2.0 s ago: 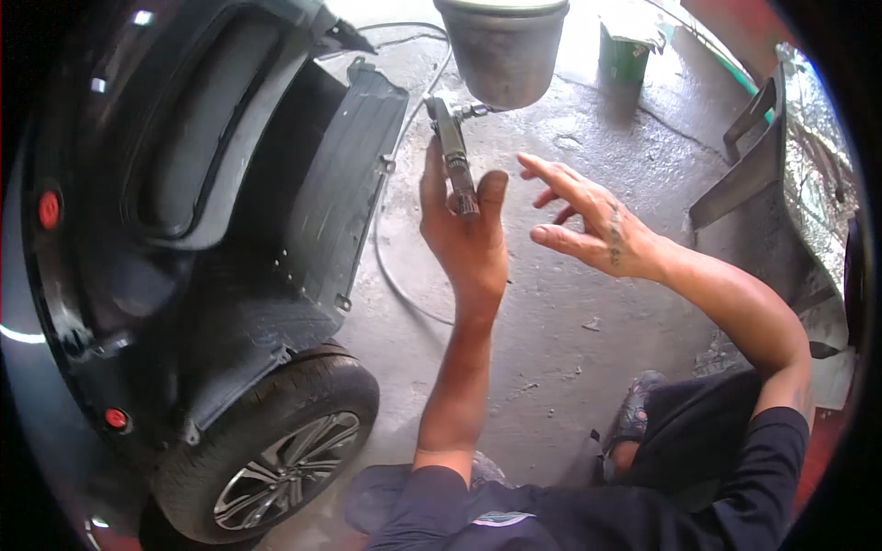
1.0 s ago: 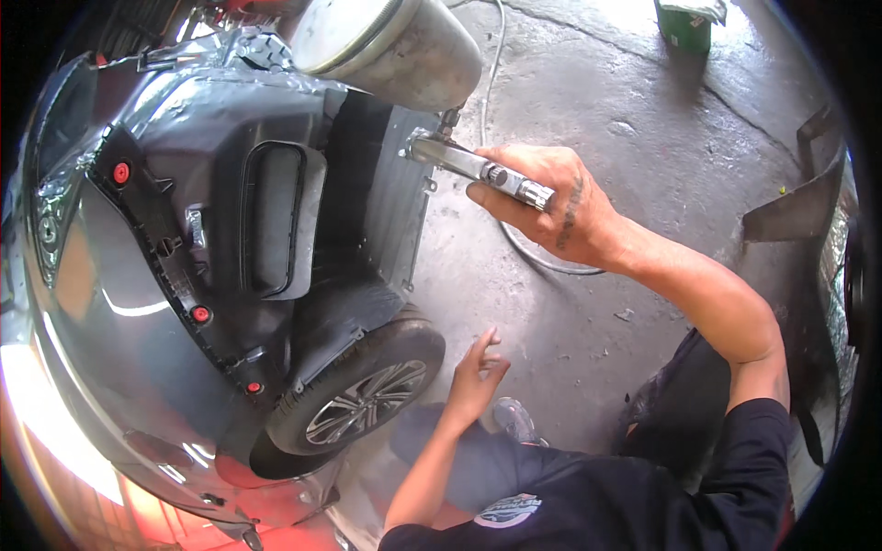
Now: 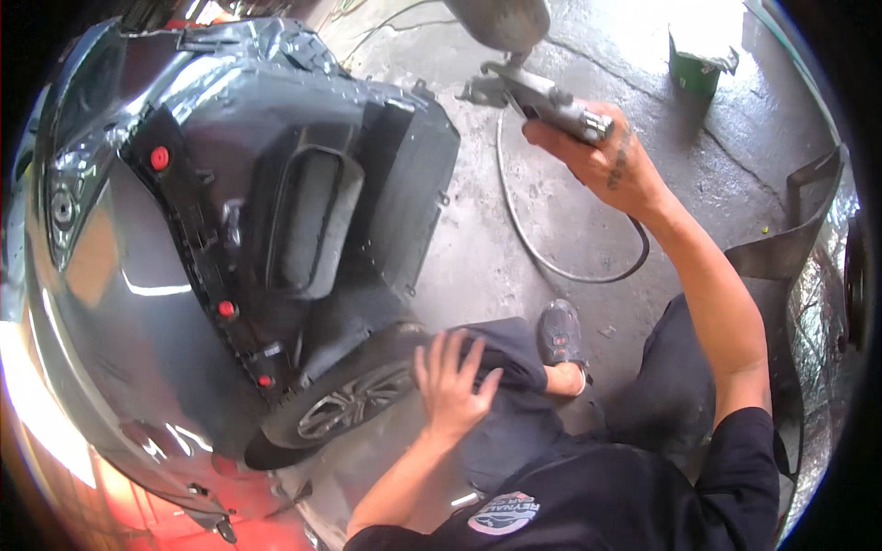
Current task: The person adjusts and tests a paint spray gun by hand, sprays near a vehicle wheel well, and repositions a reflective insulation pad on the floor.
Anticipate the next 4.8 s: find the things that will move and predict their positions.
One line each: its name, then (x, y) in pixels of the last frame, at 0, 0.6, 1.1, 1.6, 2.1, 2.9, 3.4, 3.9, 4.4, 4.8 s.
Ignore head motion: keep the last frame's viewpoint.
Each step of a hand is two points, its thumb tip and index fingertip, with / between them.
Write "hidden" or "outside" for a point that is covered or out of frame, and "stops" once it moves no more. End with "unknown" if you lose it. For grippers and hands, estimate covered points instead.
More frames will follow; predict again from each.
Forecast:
metal paint spray gun with cup: (513, 80) (287, 28) (315, 12) hidden hidden hidden outside outside outside outside
gray air hose: (531, 251) outside outside hidden hidden (437, 64) (429, 59) (410, 28) outside outside
left hand: (490, 375)/(475, 342) (512, 409)/(511, 378) (524, 449)/(529, 418) (500, 418)/(500, 386) (568, 152)/(610, 184) (491, 46)/(500, 69) (466, 29)/(473, 45) outside/(431, 21) outside outside
right hand: (530, 130)/(540, 129) (323, 53)/(326, 13) (336, 18)/outside unknown

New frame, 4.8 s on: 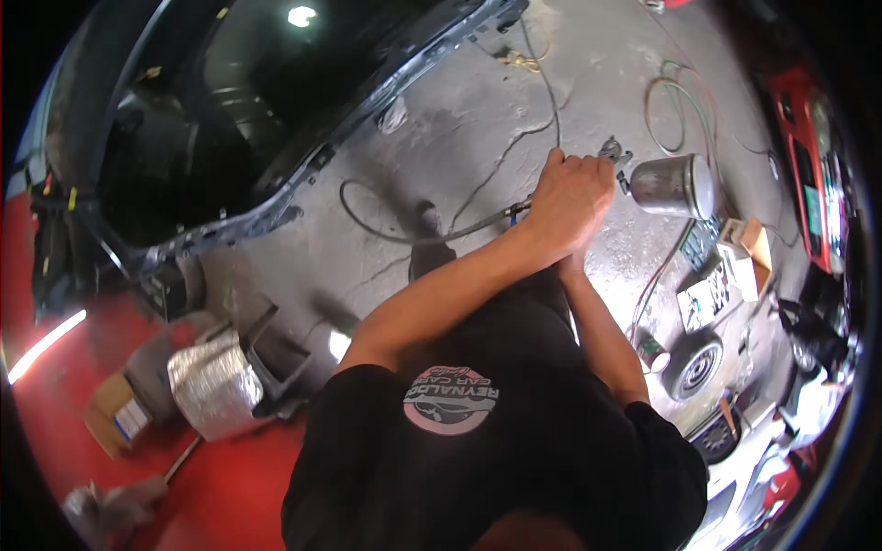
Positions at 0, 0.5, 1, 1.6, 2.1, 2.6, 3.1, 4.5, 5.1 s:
metal paint spray gun with cup: (634, 182) (692, 216) (592, 243) (405, 297) (370, 403) (352, 454) (288, 421) (291, 422) (298, 425)
silver reflective insulation pad: (216, 383) (216, 383) (216, 383) (216, 383) (216, 383) (216, 383) (216, 383) (182, 432) (173, 472)
gray air hose: (347, 209) (594, 279) (588, 137) (379, 141) (330, 215) (263, 315) (245, 358) hidden (259, 329)
left hand: (603, 191)/(593, 175) (651, 192)/(667, 174) (537, 231)/(547, 190) (410, 333)/(340, 327) (376, 432)/(309, 417) (342, 473)/(329, 483) (281, 439)/(280, 454) (286, 418)/(291, 427) (301, 418)/(289, 429)
right hand: (556, 197)/(593, 172) (598, 217)/(601, 175) (497, 188)/(492, 162) (401, 237)/(393, 215) (383, 342)/(363, 340) (348, 414)/(337, 414) (282, 381)/(273, 387) (187, 472)/(188, 473) unknown

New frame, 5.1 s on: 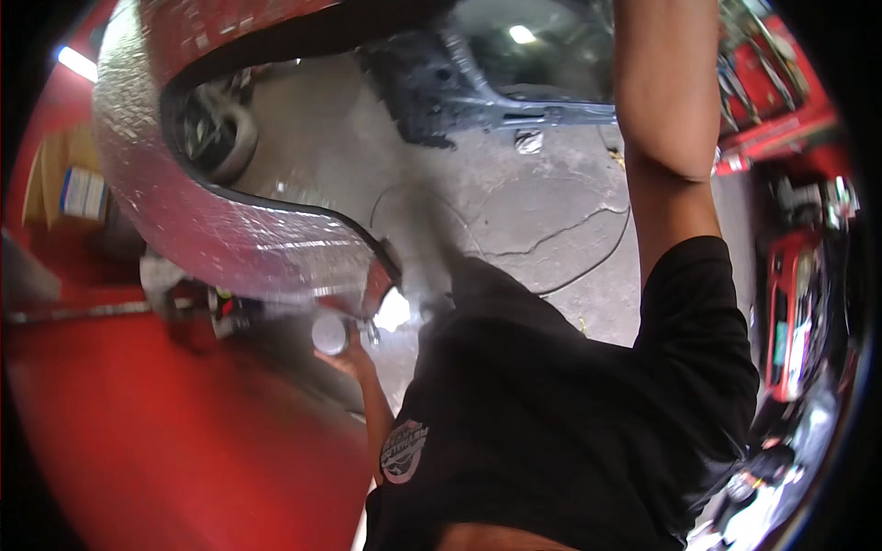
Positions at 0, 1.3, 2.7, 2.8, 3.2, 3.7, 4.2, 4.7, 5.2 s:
metal paint spray gun with cup: (338, 332) (339, 270) (398, 244) (395, 246) (394, 245) (430, 279) (539, 295) (547, 302) (529, 291)
silver reflective insulation pad: (165, 193) (626, 227) (621, 213) (621, 213) (621, 213) (621, 213) (621, 213) (621, 213) (587, 212)
gray air hose: (407, 186) (463, 184) (491, 153) (487, 151) (496, 159) (480, 152) (524, 155) (512, 169) (495, 179)
left hand: (349, 325)/(319, 332) (349, 262)/(313, 261) (407, 232)/(372, 240) (405, 237)/(370, 247) (400, 240)/(365, 249) (436, 271)/(408, 290) (544, 286)/(518, 314) (548, 298)/(529, 319) (533, 295)/(518, 306)

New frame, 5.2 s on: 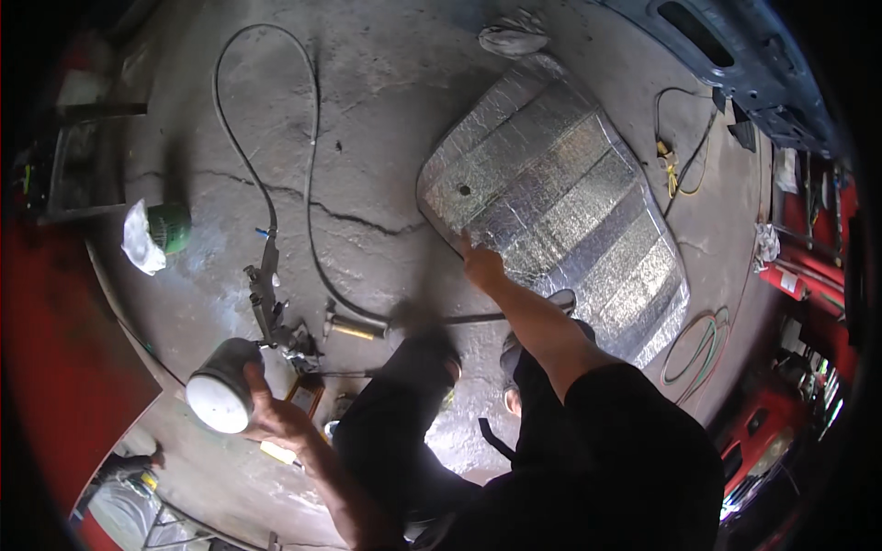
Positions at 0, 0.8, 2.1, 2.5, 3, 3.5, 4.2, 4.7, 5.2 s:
metal paint spray gun with cup: (259, 344) (242, 370) (283, 408) (263, 388) (234, 331) (264, 303) (372, 285) (413, 217) (451, 165)
silver reflective insulation pad: (558, 207) (552, 158) (513, 125) stops
gray air hose: (283, 30) (324, 45) (313, 41) (333, 222) (319, 229) (312, 182) (389, 83) (335, 30) (301, 58)
left hand: (246, 368)/(214, 370) (226, 404)/(199, 401) (270, 451)/(257, 443) (257, 446)/(249, 437) (211, 368)/(208, 365) (253, 308)/(204, 344) (376, 277)/(313, 326) (477, 216)/(403, 278) (582, 190)/(460, 120)
right hand: (467, 264)/(465, 236) (506, 207)/(514, 174) (519, 195)/(522, 153) (486, 148)/(493, 161) (493, 156)/(505, 166) (491, 148)/(503, 161) (474, 158)/(479, 168) (377, 191)/(369, 155) (380, 161)/(359, 148)

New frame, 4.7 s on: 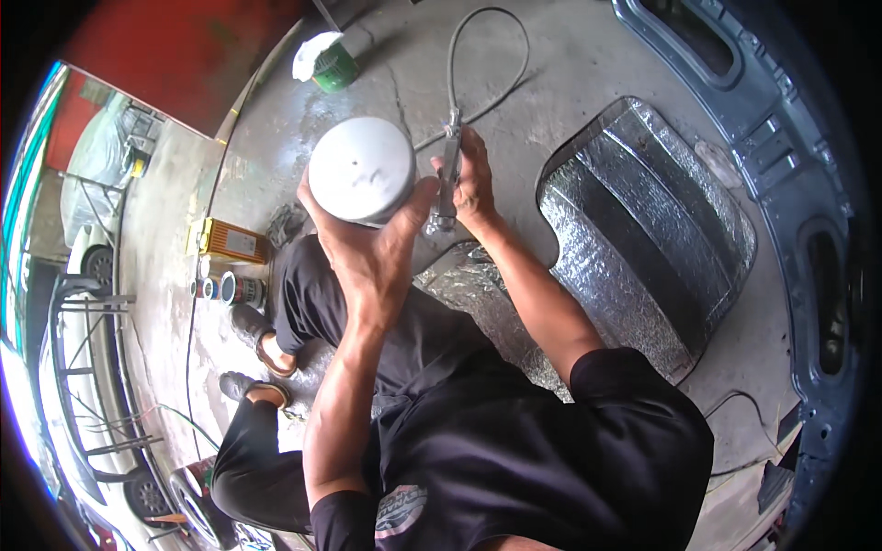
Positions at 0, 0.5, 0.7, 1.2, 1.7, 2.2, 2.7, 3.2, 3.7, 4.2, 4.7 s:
metal paint spray gun with cup: (413, 176) (474, 156) (494, 126) (539, 115) (521, 114) (541, 111) (549, 133) (521, 117) (493, 103) (465, 91) (469, 69)
gray air hose: (517, 21) (473, 13) (445, 28) (383, 68) (367, 75) (384, 85) (383, 96) (419, 103) (450, 110) (477, 117) (483, 104)
left hand: (427, 184)/(332, 164) (516, 208)/(461, 52) (576, 197)/(505, 25) (618, 160)/(525, 66) (570, 154)/(514, 60) (587, 149)/(526, 68) (583, 247)/(596, 224) (579, 251)/(586, 228) (577, 246)/(583, 240) (575, 239)/(571, 234) (521, 71)/(530, 20)
right hand: (434, 161)/(452, 125) (452, 134)/(452, 112) (448, 134)/(452, 115) (437, 168)/(446, 152) (427, 162)/(437, 149) (467, 148)/(519, 126) (496, 160)/(538, 138) (495, 257)/(512, 225) (477, 254)/(477, 222) (463, 128)/(471, 110) (465, 113)/(478, 93)

